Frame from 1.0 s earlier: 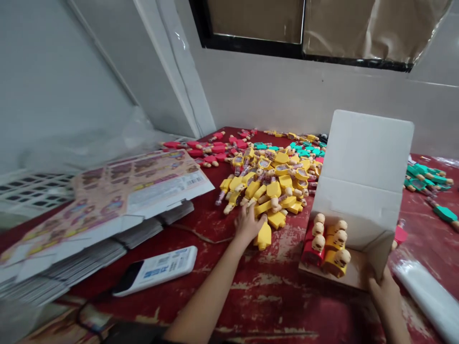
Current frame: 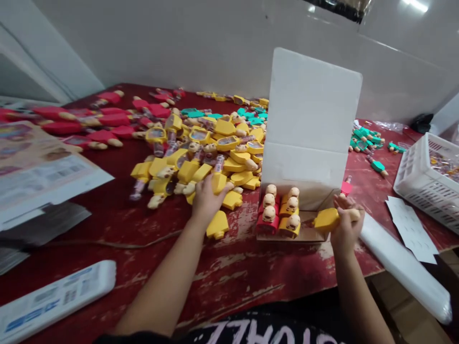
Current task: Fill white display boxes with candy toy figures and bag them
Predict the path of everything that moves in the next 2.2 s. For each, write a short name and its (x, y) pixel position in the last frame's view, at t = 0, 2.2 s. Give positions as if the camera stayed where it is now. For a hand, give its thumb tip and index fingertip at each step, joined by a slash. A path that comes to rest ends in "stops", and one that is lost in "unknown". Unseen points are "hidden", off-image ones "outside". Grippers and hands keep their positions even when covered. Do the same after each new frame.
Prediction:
yellow candy toy figure: (327, 220) (315, 210)
yellow candy toy figure: (217, 183) (247, 259)
left hand: (230, 184)/(215, 172) (222, 283)/(243, 239)
right hand: (342, 208)/(352, 211) (312, 198)/(316, 197)

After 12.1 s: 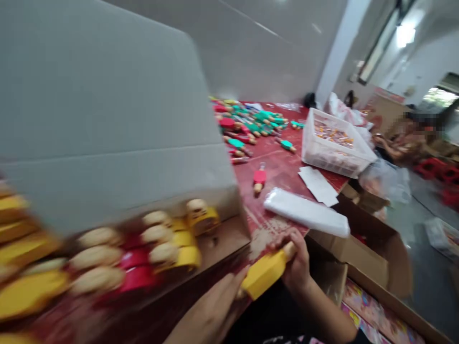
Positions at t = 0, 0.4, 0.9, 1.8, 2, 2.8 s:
yellow candy toy figure: (264, 274) (247, 235) (210, 224) (196, 231) stops
yellow candy toy figure: hidden outside outside outside outside (204, 293)
left hand: (239, 297)/(251, 271) (178, 273)/(191, 251) (168, 251)/(182, 234) outside outside outside/(141, 312)
right hand: (287, 236)/(281, 244) (264, 216)/(275, 215) (205, 219)/(208, 219) (224, 262)/(237, 240) (229, 260)/(241, 243) (208, 284)/(207, 283)

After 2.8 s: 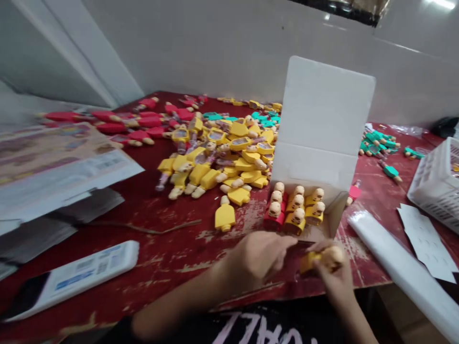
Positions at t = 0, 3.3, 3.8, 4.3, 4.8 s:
yellow candy toy figure: (314, 261) hidden hidden (316, 226) (316, 226)
clear candy tube with yellow cap: hidden hidden outside (437, 213) (387, 244)
right hand: (314, 256)/(315, 254) outside outside (308, 281)/(296, 264) (304, 258)/(297, 238)

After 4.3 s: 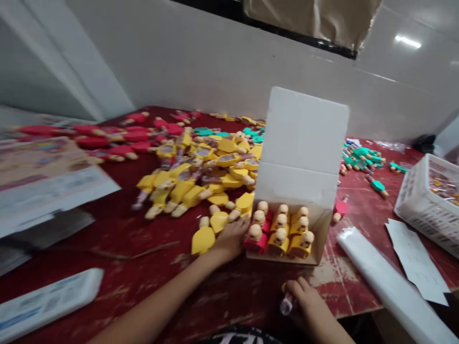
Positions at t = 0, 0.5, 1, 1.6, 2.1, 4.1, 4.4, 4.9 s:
yellow toy figure body: hidden (245, 220) (249, 253) (259, 327) outside hidden (162, 230) (164, 230)
yellow toy figure body: (203, 240) (203, 240) (203, 240) (203, 240) (203, 240) (203, 240) (203, 240) (223, 267)
clear candy tube with yellow cap: (413, 233) (371, 265) (327, 299) (308, 336) outside hidden (184, 207) (190, 212)
clear candy tube with yellow cap: hidden hidden (279, 285) (279, 285) (279, 285) (280, 282) (283, 288) (290, 297)
right hand: (293, 311)/(280, 291) (289, 283)/(282, 261) (310, 297)/(315, 294) outside/(291, 334) outside (282, 277)/(280, 310) (284, 280)/(282, 275) (281, 297)/(284, 295)

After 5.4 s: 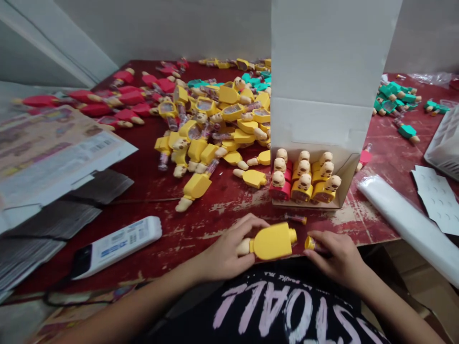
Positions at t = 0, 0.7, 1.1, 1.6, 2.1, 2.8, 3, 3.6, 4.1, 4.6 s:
yellow toy figure body: (273, 242) (282, 275) (291, 271) (286, 245) (212, 205) (209, 188) stops
yellow toy figure body: (254, 178) (254, 178) (254, 178) (254, 178) (254, 178) (256, 186) (248, 211) (280, 273) (302, 252) (302, 253)
clear candy tube with yellow cap: (316, 247) (314, 275) (318, 276) (313, 255) (234, 188) (222, 169) stops
clear candy tube with yellow cap: (296, 219) (296, 219) (296, 219) (296, 219) (293, 216) (324, 224) (305, 231) (264, 278) (312, 270) (332, 264)
left hand: (253, 251)/(269, 231) (271, 308)/(289, 252) (273, 280)/(304, 259) (285, 259)/(282, 249) (215, 210)/(211, 197) (259, 197)/(259, 177) (259, 225)/(257, 197) (282, 300)/(292, 266) (290, 260)/(309, 245) (301, 268)/(296, 256)
right hand: (307, 251)/(307, 238) (307, 288)/(305, 263) (306, 267)/(304, 292) (302, 257)/(303, 258) (297, 225)/(300, 217) (339, 226)/(333, 220) (326, 223)/(319, 221) (304, 284)/(299, 266) (313, 253)/(317, 271) (319, 267)/(315, 258)

